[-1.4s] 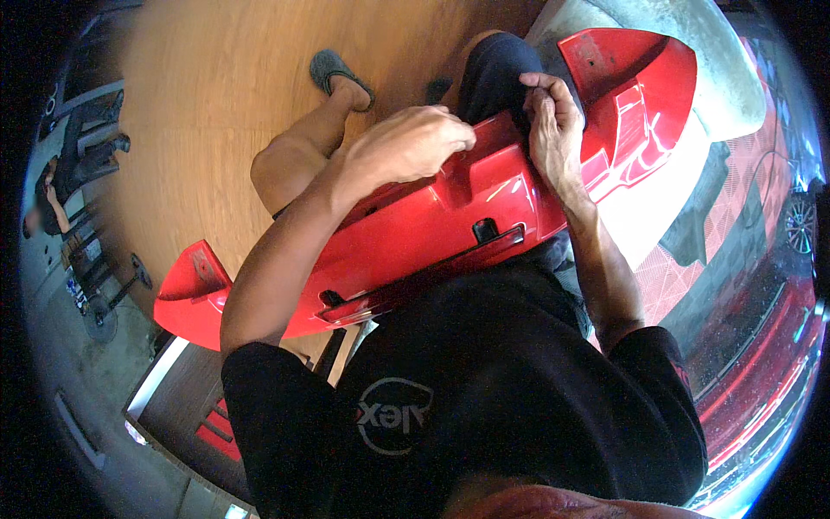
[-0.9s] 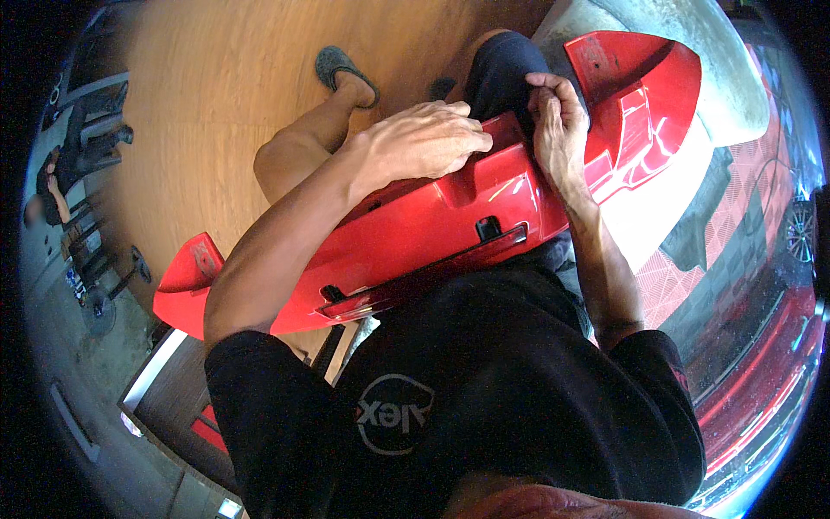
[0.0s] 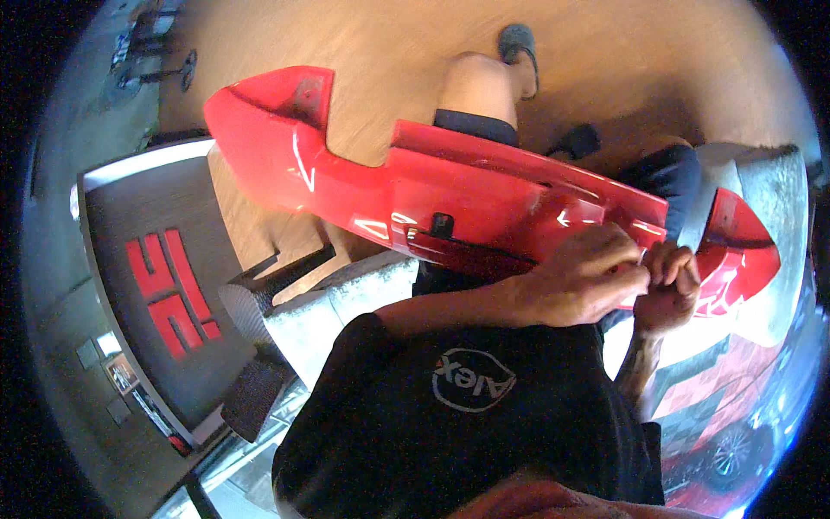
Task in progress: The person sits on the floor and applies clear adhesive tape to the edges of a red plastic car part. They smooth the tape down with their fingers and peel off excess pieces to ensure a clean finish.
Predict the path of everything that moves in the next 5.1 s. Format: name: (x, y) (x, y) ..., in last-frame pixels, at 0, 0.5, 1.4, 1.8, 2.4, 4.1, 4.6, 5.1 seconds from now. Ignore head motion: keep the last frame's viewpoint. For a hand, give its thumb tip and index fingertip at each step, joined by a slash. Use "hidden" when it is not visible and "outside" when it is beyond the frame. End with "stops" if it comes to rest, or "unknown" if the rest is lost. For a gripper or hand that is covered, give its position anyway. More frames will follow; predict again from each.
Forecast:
red plastic car spoiler: (499, 208) (496, 205) (531, 205) (496, 184) (526, 206) (500, 176) (503, 194) (495, 199)
left hand: (635, 294)/(637, 284) (623, 296)/(651, 266) (364, 241)/(364, 225) (290, 192)/(273, 186) (323, 186)/(349, 150) (524, 126)/(508, 102) (548, 166)/(516, 149) (516, 181)/(493, 159)
right hand: (684, 266)/(670, 278) (678, 232)/(645, 211) (724, 240)/(722, 213) (759, 360)/(753, 337) (745, 317)/(735, 307) (721, 324)/(709, 311) (736, 323)/(738, 316) (735, 314)/(733, 296)

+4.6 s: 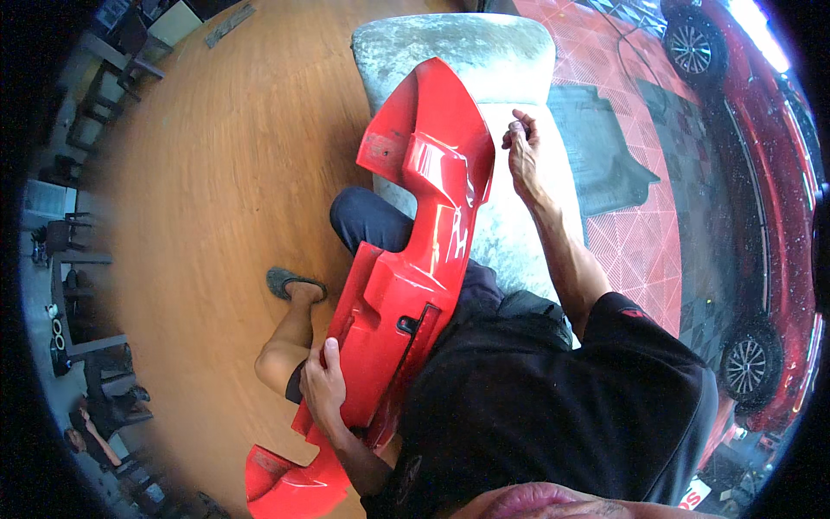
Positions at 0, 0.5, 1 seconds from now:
left hand: (328, 340)/(325, 348) (329, 369)/(324, 370) (346, 360)/(328, 360)
right hand: (516, 120)/(513, 113) (500, 127)/(486, 128) (467, 200)/(452, 231)

